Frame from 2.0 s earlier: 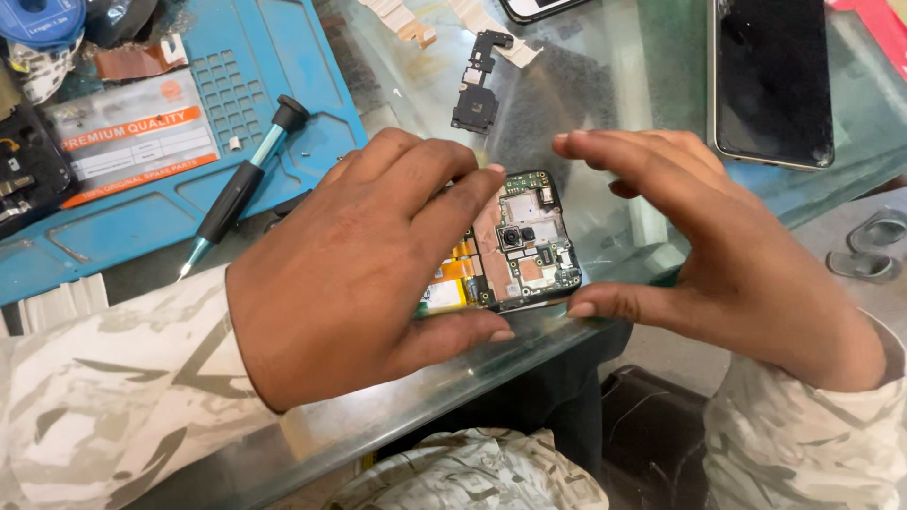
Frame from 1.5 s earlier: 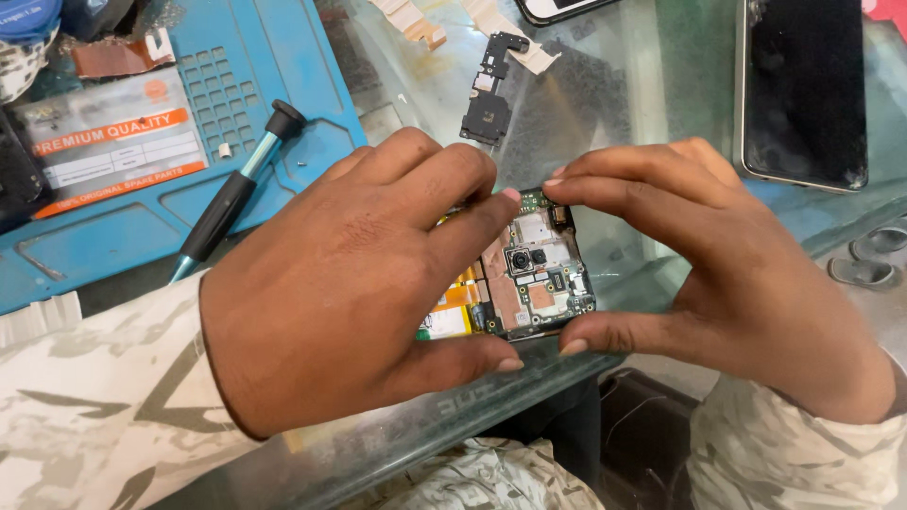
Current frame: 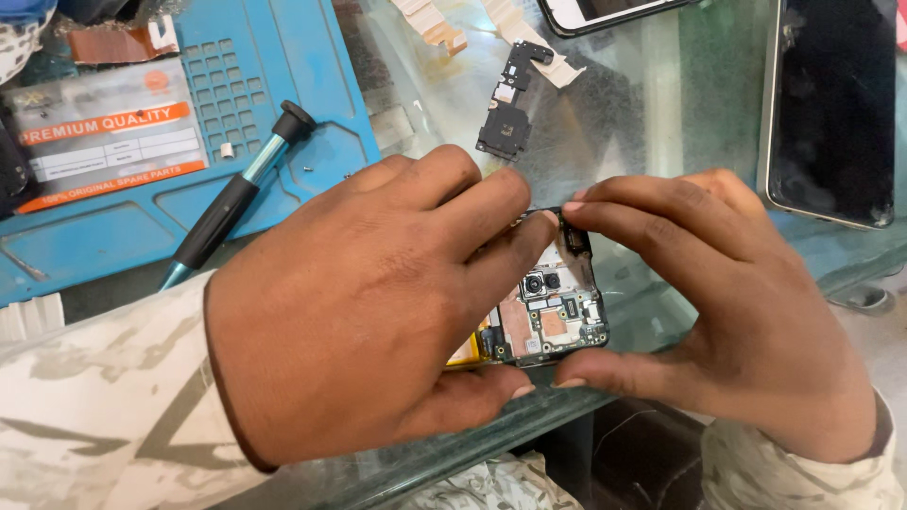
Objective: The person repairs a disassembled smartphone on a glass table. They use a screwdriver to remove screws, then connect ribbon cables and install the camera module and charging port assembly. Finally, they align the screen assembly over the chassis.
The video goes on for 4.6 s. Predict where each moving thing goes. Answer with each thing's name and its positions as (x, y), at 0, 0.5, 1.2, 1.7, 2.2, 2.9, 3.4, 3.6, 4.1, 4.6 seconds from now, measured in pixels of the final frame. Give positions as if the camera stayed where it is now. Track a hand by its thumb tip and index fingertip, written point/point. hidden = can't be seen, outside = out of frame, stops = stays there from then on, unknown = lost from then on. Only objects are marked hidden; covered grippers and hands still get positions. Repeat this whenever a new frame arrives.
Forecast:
left hand: (510, 391)/(537, 219) (483, 438)/(536, 316) (466, 441)/(514, 324) (485, 424)/(536, 321) (494, 404)/(521, 313) (509, 412)/(535, 292) (484, 402)/(530, 305) (498, 399)/(522, 309) (491, 411)/(519, 294) (522, 456)/(546, 325)
right hand: (564, 382)/(576, 203) (587, 372)/(585, 298) (571, 415)/(596, 352) (569, 459)/(584, 338) (549, 417)/(592, 331) (595, 402)/(611, 294) (572, 413)/(579, 315) (561, 407)/(566, 324) (606, 450)/(704, 297) (591, 412)/(641, 325)

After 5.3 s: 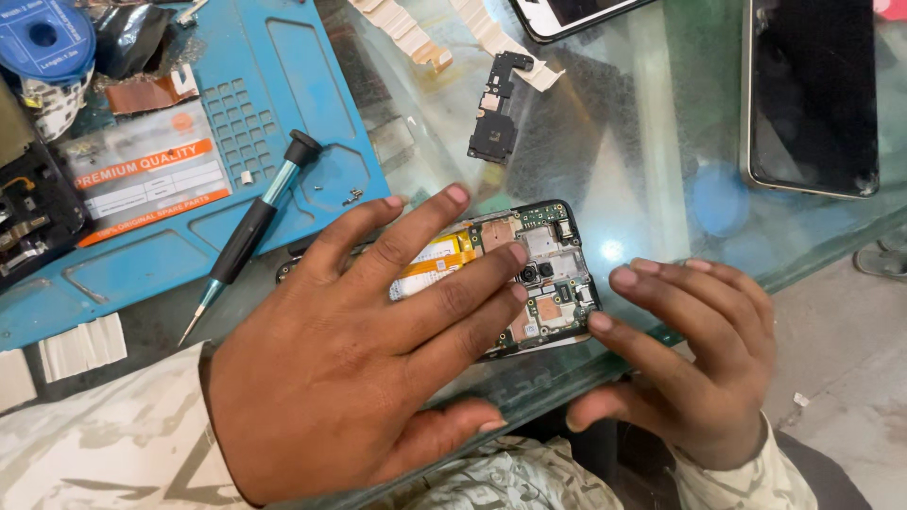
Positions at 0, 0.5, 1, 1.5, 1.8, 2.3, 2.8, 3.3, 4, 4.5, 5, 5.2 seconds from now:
left hand: (495, 421)/(512, 297) (496, 428)/(513, 297) (350, 438)/(341, 308) (364, 440)/(343, 302) (234, 393)/(88, 179) (200, 336)/(184, 216) (189, 347)/(168, 216) (217, 348)/(207, 218) (135, 328)/(100, 200) (279, 377)/(279, 346) (333, 397)/(270, 365) (309, 395)/(226, 384)
right hand: (565, 414)/(602, 316) (562, 387)/(579, 218) (572, 366)/(573, 189) (551, 388)/(509, 238) (556, 365)/(514, 225) (544, 376)/(544, 192) (528, 368)/(522, 227) (531, 371)/(523, 226) (546, 355)/(530, 220) (596, 265)/(579, 153) (518, 107)/(456, 66) (513, 97)/(480, 71)

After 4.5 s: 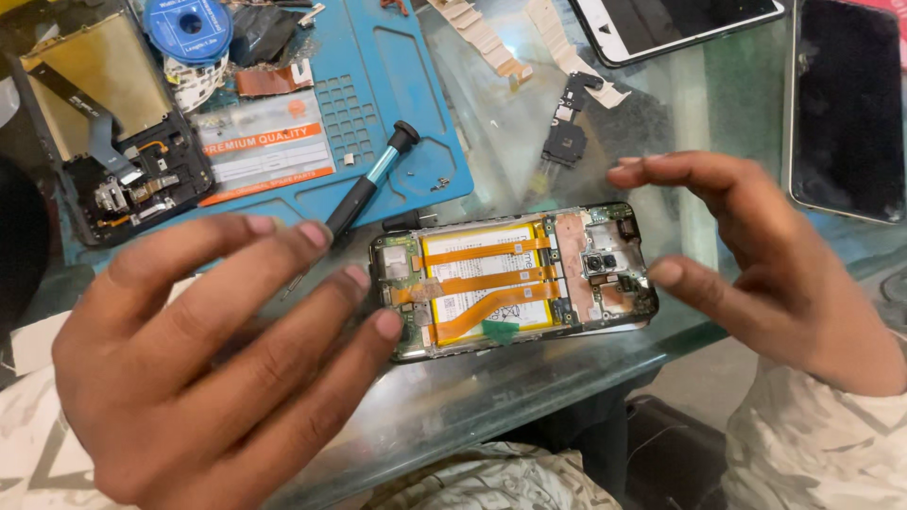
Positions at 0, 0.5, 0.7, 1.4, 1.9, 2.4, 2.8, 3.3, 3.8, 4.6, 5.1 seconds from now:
black plastic speaker module: (568, 120) (575, 128) (578, 128) (569, 129) (573, 145) (628, 40) (516, 233) (383, 352) (306, 355) (323, 243) (322, 294)
creased white paper strip: (563, 51) (563, 51) (563, 51) (563, 51) (563, 51) (549, 84) (553, 76) (553, 76) (553, 76) outside (396, 52)
left hand: (371, 329)/(382, 297) (409, 359)/(362, 319) (390, 353)/(321, 331) (349, 374)/(313, 282) (362, 367)/(318, 285) (369, 382)/(324, 301) (412, 387)/(382, 289) (393, 405)/(367, 282) (384, 425)/(338, 370) (380, 311)/(317, 181) (344, 414)/(306, 160)
right hand: (655, 269)/(648, 165) (591, 122)/(542, 79) (582, 115)/(555, 88) (596, 126)/(555, 102) (591, 152)/(564, 124) (627, 37)/(636, 37) (557, 241)/(560, 167) (448, 341)/(450, 246) (615, 150)/(637, 92) (515, 78)/(498, 41) (509, 292)/(452, 217)

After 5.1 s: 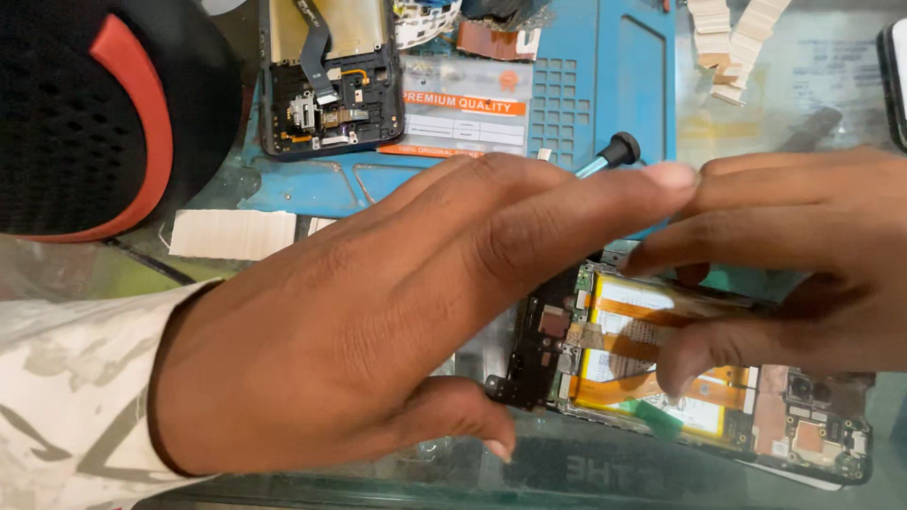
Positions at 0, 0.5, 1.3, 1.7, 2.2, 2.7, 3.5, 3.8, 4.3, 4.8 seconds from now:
black plastic speaker module: (546, 329) (580, 354) (554, 354) (545, 346) (555, 346) (562, 344) (553, 337) (556, 337) (551, 341) (555, 333)
left hand: (511, 460)/(633, 187) (534, 465)/(656, 253) (528, 457)/(633, 261) (505, 455)/(613, 248) (533, 461)/(615, 258) (546, 471)/(615, 255) (549, 442)/(594, 236) (549, 438)/(595, 239) (544, 453)/(597, 260) (499, 462)/(581, 398)
right hand: (692, 368)/(644, 258) (685, 361)/(629, 251) (697, 352)/(641, 258) (718, 351)/(654, 259) (714, 360)/(650, 263) (712, 381)/(642, 266) (723, 375)/(652, 269) (722, 373)/(654, 269) (750, 373)/(656, 258) (730, 351)/(660, 256)

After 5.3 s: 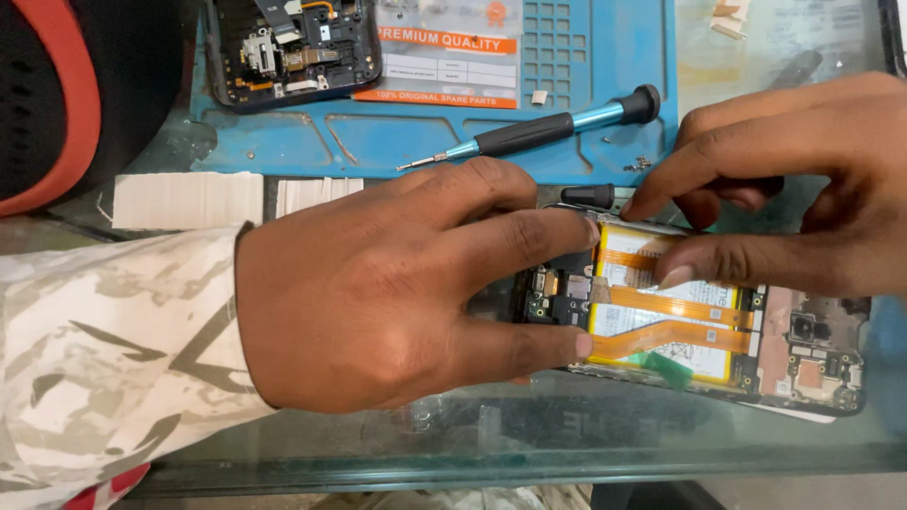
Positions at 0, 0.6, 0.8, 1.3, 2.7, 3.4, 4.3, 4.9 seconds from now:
black plastic speaker module: (564, 288) (566, 283) (563, 284) (564, 277) (618, 331) stops
black phone frame with metal plate: (291, 31) (291, 31) (291, 31) (291, 31) (291, 31) (291, 31) outside outside
black ribbon cable: (276, 14) (276, 14) (276, 14) (276, 14) (276, 14) (276, 14) (276, 14) outside
left hand: (493, 374)/(576, 340) (486, 374)/(573, 329) (499, 376)/(583, 329) (484, 357)/(544, 302) (498, 386)/(489, 344) (478, 357)/(456, 314) (357, 181)/(342, 143) (351, 185)/(334, 156)
right hand: (673, 280)/(635, 217) (680, 282)/(638, 224) (676, 288)/(635, 228) (677, 280)/(636, 220) (881, 186)/(828, 150) (659, 395)/(676, 393) (612, 367)/(652, 374) (606, 375)/(660, 388)

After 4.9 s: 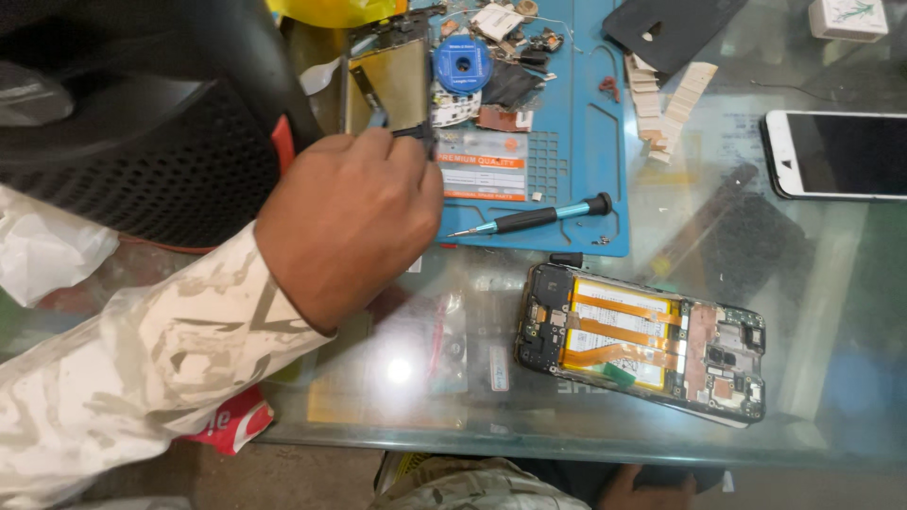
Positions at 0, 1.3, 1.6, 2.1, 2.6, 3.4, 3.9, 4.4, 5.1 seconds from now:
black phone frame with metal plate: (390, 88) (733, 267) (751, 272) outside outside outside (895, 276) outside outside
black ribbon cable: (368, 96) (738, 275) (760, 276) (900, 259) (656, 221) (657, 218) (641, 206) (667, 243) (652, 214)
left hand: (397, 212)/(389, 196) (541, 369)/(601, 326) (622, 333)/(652, 261) (688, 262)/(670, 235) (560, 264)/(571, 236) (555, 253)/(574, 225) (549, 241)/(578, 212) (548, 254)/(570, 226) (557, 244)/(583, 234)
right hand: (628, 435)/(685, 453) (748, 344)/(714, 288) (734, 343)/(719, 302) (849, 314)/(864, 268) (896, 342)/(888, 311) (900, 347)/(897, 304) (893, 352)/(895, 306) outside outside

